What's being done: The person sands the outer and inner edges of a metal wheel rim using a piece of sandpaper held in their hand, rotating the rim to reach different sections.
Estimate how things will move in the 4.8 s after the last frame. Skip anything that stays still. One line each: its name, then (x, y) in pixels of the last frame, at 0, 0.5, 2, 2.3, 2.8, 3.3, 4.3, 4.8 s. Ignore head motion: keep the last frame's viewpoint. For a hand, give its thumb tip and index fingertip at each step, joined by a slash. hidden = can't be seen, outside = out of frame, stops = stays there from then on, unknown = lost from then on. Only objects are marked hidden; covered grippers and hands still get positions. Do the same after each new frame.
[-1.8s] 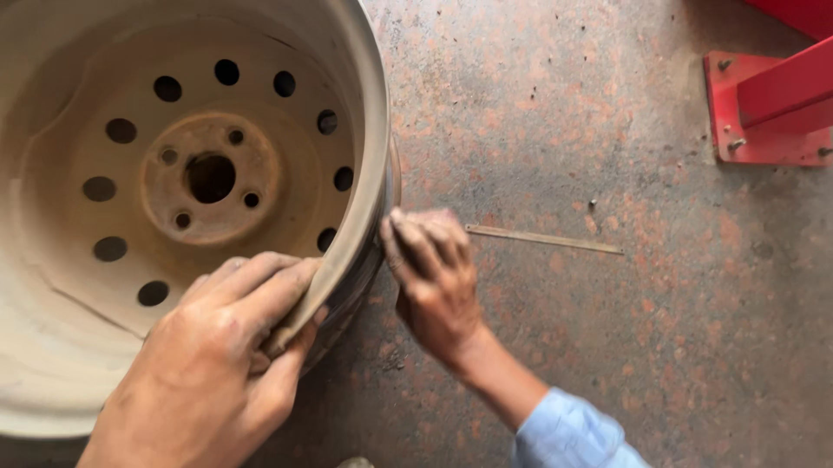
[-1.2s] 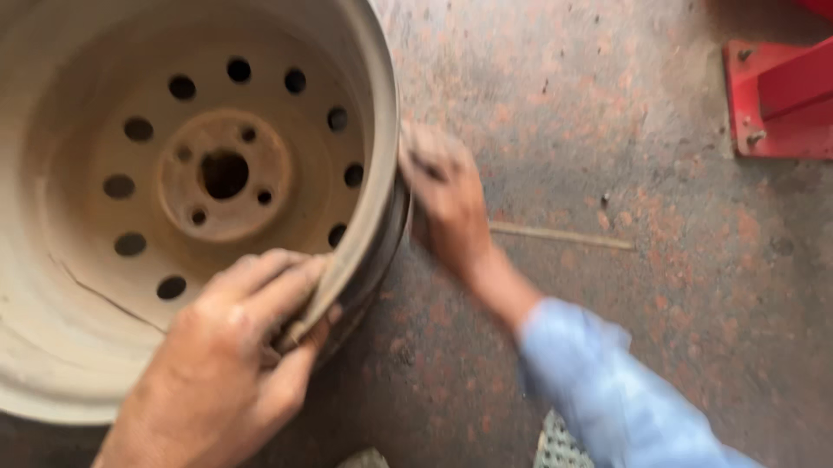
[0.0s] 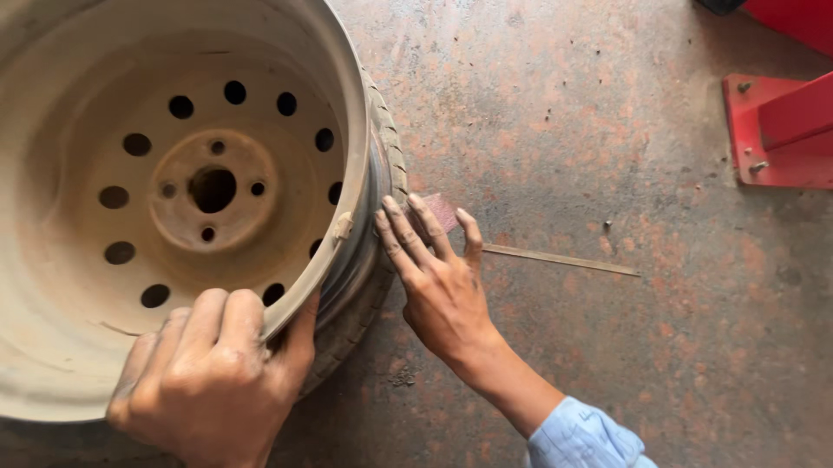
steel wheel rim: (169, 192) (166, 189) (173, 206) (192, 204) (187, 195) (187, 210) (190, 199) (158, 204)
maroon and green sandpaper: (436, 214) (420, 132) (395, 266) (413, 162) (424, 196) (419, 161) (418, 271) (335, 420)
left hand: (297, 290)/(244, 329) (300, 285)/(242, 341) (320, 280)/(248, 339) (309, 307)/(249, 358) (309, 329)/(255, 375) (312, 346)/(253, 388) (259, 375)/(189, 397) (269, 345)/(201, 376)
right hand: (429, 238)/(381, 193) (414, 188)/(376, 127) (391, 228)/(395, 230) (385, 141)/(403, 155) (396, 162)/(429, 154) (388, 148)/(403, 148) (397, 241)/(408, 243) (314, 388)/(336, 379)

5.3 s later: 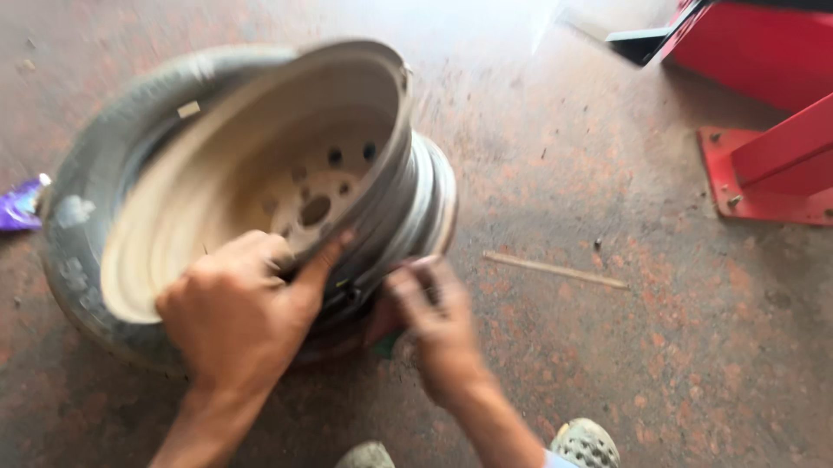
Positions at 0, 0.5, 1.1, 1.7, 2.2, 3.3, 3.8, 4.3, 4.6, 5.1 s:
steel wheel rim: (280, 195) (226, 219) (232, 160) outside outside outside outside outside outside outside
maroon and green sandpaper: (397, 309) (367, 123) (371, 178) (170, 398) outside outside outside outside outside outside
left hand: (337, 242)/(284, 256) (69, 90)/(98, 237) (89, 26)/(176, 159) outside outside outside outside outside outside outside
right hand: (396, 277)/(395, 276) (315, 22)/(366, 22) (343, 164)/(353, 173) (111, 351)/(157, 337) outside outside outside outside outside outside

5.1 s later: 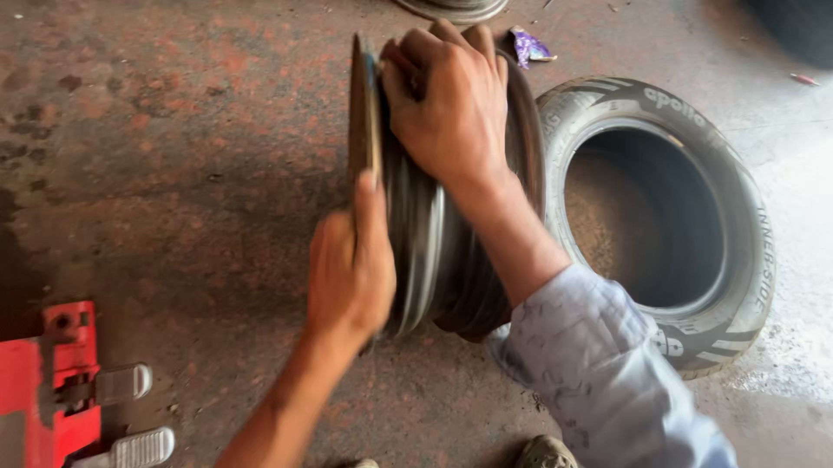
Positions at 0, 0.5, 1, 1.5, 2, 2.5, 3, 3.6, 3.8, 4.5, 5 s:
steel wheel rim: (442, 195) (441, 194) (442, 171) (433, 221) (429, 186) (420, 149) (420, 167) (420, 162) (417, 133) (400, 153) (406, 150)
maroon and green sandpaper: (404, 68) (411, 234) (419, 125) (403, 136) (400, 262) (405, 153) (401, 141) (389, 79) outside (468, 244) (455, 216)
left hand: (367, 192)/(379, 269) (360, 176)/(404, 236) (382, 237)/(388, 305) (354, 146)/(386, 231) (338, 97)/(362, 184) (360, 239)/(381, 271) (339, 103)/(369, 190) (348, 136)/(369, 209) (375, 233)/(396, 267) (330, 92)/(366, 170) (324, 84)/(365, 168)
right hand: (391, 83)/(419, 55) (401, 190)/(421, 159) (401, 106)/(419, 90) (380, 126)/(404, 95) (390, 247)/(401, 232) (374, 127)/(400, 129) (383, 119)/(394, 104) (375, 78)/(391, 67) outside (443, 242)/(440, 226) (421, 221)/(430, 178)

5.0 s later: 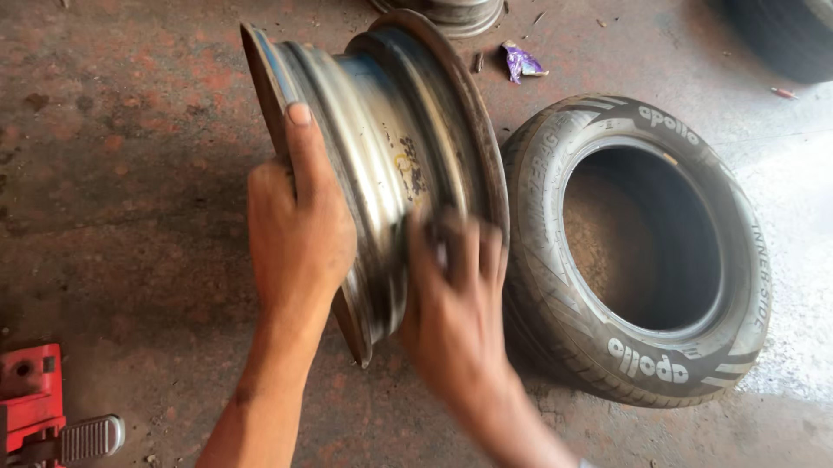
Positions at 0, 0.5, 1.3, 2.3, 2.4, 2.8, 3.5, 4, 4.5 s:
steel wheel rim: (388, 182) (379, 184) (376, 180) (373, 185) (375, 193) (377, 182) (371, 185) (382, 194) (374, 174)
maroon and green sandpaper: (440, 247) (400, 169) (415, 208) (401, 153) (400, 213) (404, 220) (406, 177) (403, 231) (395, 158)
left hand: (300, 119)/(346, 200) (300, 126)/(341, 209) (319, 138)/(310, 143) (323, 154)/(314, 166) (327, 148)/(318, 159) (325, 152)/(326, 165) (328, 156)/(325, 176) (334, 163)/(326, 178) (323, 178)/(307, 166)
right hand: (405, 253)/(413, 208) (410, 207)/(408, 156) (409, 210)/(418, 171) (398, 162)/(400, 139) (389, 217)/(387, 188) (390, 205)/(390, 182) (409, 189)/(412, 164) (398, 232)/(396, 200) (404, 175)/(401, 140)

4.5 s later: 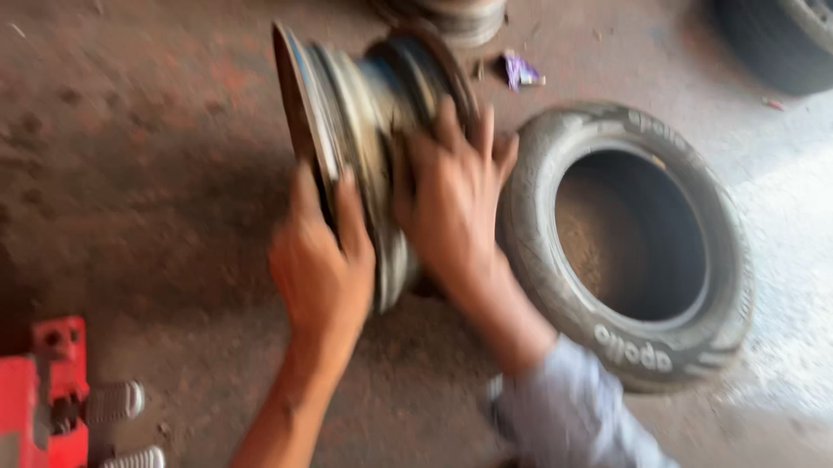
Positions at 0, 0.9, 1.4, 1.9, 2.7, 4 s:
steel wheel rim: (384, 169) (391, 151) (385, 152) (388, 190) (385, 172) (391, 206)
maroon and green sandpaper: (404, 156) (363, 96) (353, 44) (355, 128) (375, 207) (383, 248)
left hand: (338, 171)/(324, 160) (332, 158)/(310, 112) (346, 250)/(336, 219) (332, 232)/(353, 227) (332, 224)/(364, 241) (304, 178)/(349, 244)
right hand: (412, 172)/(409, 140) (356, 112)/(385, 120) (325, 30)/(350, 24) (338, 125)/(358, 102) (359, 182)/(368, 139) (368, 225)/(386, 172)

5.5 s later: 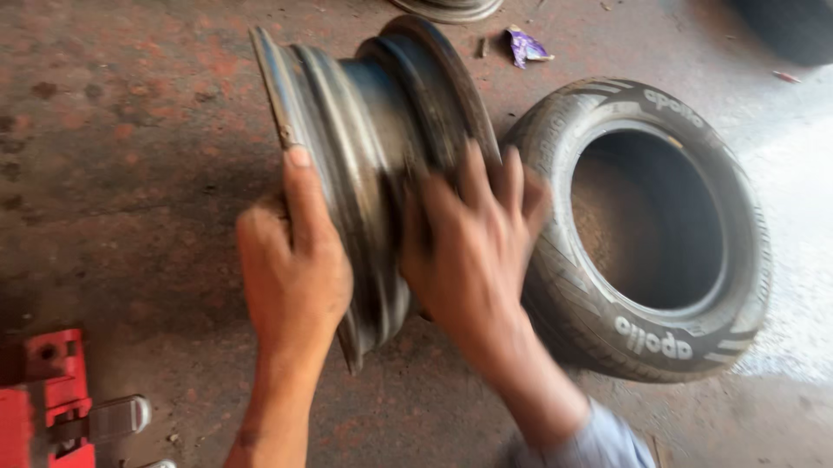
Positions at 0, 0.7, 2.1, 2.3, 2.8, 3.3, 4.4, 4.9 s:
steel wheel rim: (388, 189) (376, 175) (368, 215) (373, 219) (383, 213) (358, 182) (425, 224) (430, 189)
maroon and green sandpaper: (422, 208) (395, 98) (374, 276) (316, 116) (309, 96) (352, 301) (560, 47) (395, 245)
left hand: (303, 152)/(334, 229) (311, 239)/(352, 280) (293, 274)/(352, 317) (290, 245)/(341, 307) (281, 222)/(346, 273) (286, 265)/(308, 305) (300, 246)/(292, 261) (361, 296)/(384, 289)
right hand: (420, 210)/(424, 182) (387, 105)/(388, 88) (333, 250)/(355, 208) (283, 111)/(307, 87) (294, 102)/(317, 100) (336, 277)/(352, 241) outside (390, 241)/(403, 234)

